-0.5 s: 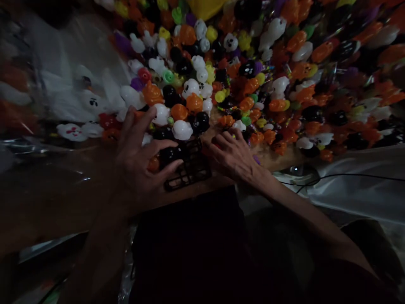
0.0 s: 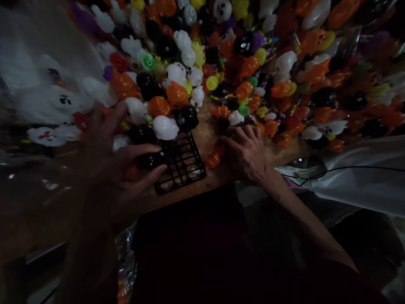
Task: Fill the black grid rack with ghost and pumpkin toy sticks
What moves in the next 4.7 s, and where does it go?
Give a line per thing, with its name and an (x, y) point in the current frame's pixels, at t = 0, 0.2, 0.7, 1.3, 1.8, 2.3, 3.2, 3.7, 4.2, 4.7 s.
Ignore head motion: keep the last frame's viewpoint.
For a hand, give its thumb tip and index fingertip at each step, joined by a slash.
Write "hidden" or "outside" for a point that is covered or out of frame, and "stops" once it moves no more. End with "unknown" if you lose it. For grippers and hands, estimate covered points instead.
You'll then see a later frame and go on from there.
dark toy stick with red collar: (216, 155) (213, 153) (180, 149) (160, 152) (166, 153) (160, 154) (155, 155) (151, 153) (150, 150) (147, 147)
white ghost stick with red collar: hidden hidden hidden hidden hidden hidden hidden hidden (290, 66) (207, 147)
left hand: (161, 162)/(158, 150) (161, 160)/(158, 148) (159, 162)/(156, 148) (153, 161)/(135, 122) (162, 161)/(157, 133) (157, 146)/(159, 135) unknown
right hand: (224, 147)/(216, 140) (223, 145)/(215, 140) (191, 152)/(188, 148) (171, 149)/(161, 141) (179, 155)/(171, 150) (174, 151)/(177, 153) (172, 156)/(171, 152) (175, 154)/(176, 152) (290, 60)/(296, 47) (202, 143)/(199, 130)

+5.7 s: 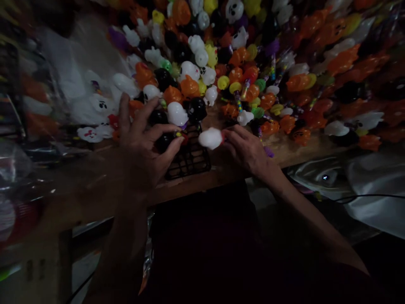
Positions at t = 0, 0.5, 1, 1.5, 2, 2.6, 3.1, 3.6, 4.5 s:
white ghost stick with red collar: (211, 139) (194, 128) (196, 129) (205, 127) (189, 140) (190, 138) (188, 136) (187, 134) (182, 138)
left hand: (175, 135)/(177, 129) (177, 133)/(177, 128) (176, 133)/(176, 129) (173, 131)/(174, 126) (173, 131)/(174, 126) (191, 145)/(188, 123) (187, 138)/(195, 115) (185, 139)/(191, 123) (187, 139)/(187, 130)
right hand: (220, 142)/(215, 138) (197, 145)/(190, 142) (193, 144)/(190, 140) (190, 139)/(190, 139) (193, 146)/(191, 152) (191, 149)/(190, 151) (188, 148)/(188, 150) (188, 149)/(187, 147) (248, 94)/(252, 99)

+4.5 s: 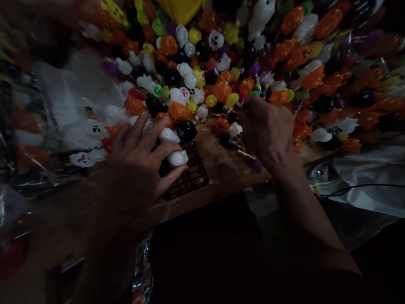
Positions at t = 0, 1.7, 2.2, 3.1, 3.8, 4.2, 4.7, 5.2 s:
black grid rack: (189, 171) (189, 171) (189, 171) (189, 171) (189, 171) (189, 171) (185, 181) (200, 178)
orange pumpkin stick: hidden hidden (200, 143) (216, 144) (192, 145) (193, 147) (204, 133) (204, 133)
beaded stick with purple end: (251, 160) (251, 160) (251, 160) (251, 160) (251, 160) (251, 160) (246, 152) (218, 131)
left hand: (182, 160)/(182, 151) (177, 145)/(184, 139) (176, 144)/(183, 139) (176, 141)/(179, 138) (179, 140)/(183, 138) unknown

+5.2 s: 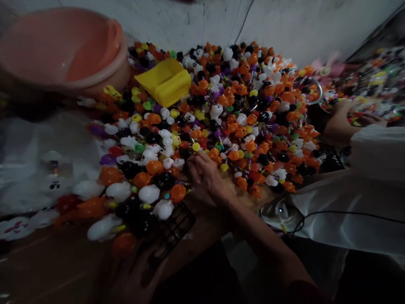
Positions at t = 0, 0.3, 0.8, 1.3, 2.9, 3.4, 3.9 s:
black grid rack: (171, 230) (174, 222) (164, 224) (160, 229) (171, 223) (173, 213) hidden
black toy stick with purple collar: hidden (221, 152) (177, 219) (155, 235) (136, 250) stops
orange pumpkin stick: hidden hidden hidden hidden (224, 130) (214, 161) (178, 228)
beaded stick with purple end: (189, 179) (196, 196) stops
left hand: (141, 265)/(164, 256) (153, 252)/(169, 244) (144, 249)/(143, 245) (141, 241)/(146, 232) unknown
right hand: (190, 162)/(186, 164) (218, 141)/(220, 145) (181, 224)/(180, 222) (153, 238)/(158, 240) (216, 136)/(222, 136) (213, 165)/(216, 154) (166, 225)/(172, 221)

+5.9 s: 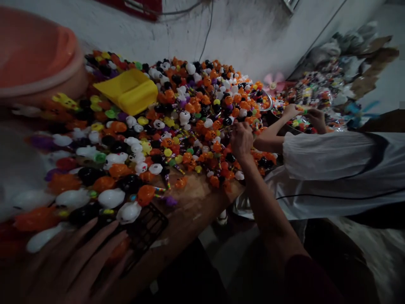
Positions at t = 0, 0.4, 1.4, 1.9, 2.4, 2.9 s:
black grid rack: (146, 230) (146, 230) (146, 230) (138, 230) (139, 237) hidden
black round-headed toy stick: (233, 131) (225, 117) (163, 194) (160, 222) (147, 222) hidden
right hand: (233, 129)/(228, 127) (225, 120)/(223, 113) (179, 201)/(178, 197) (152, 230)/(148, 229) (145, 230)/(141, 234) (139, 229)/(123, 222)

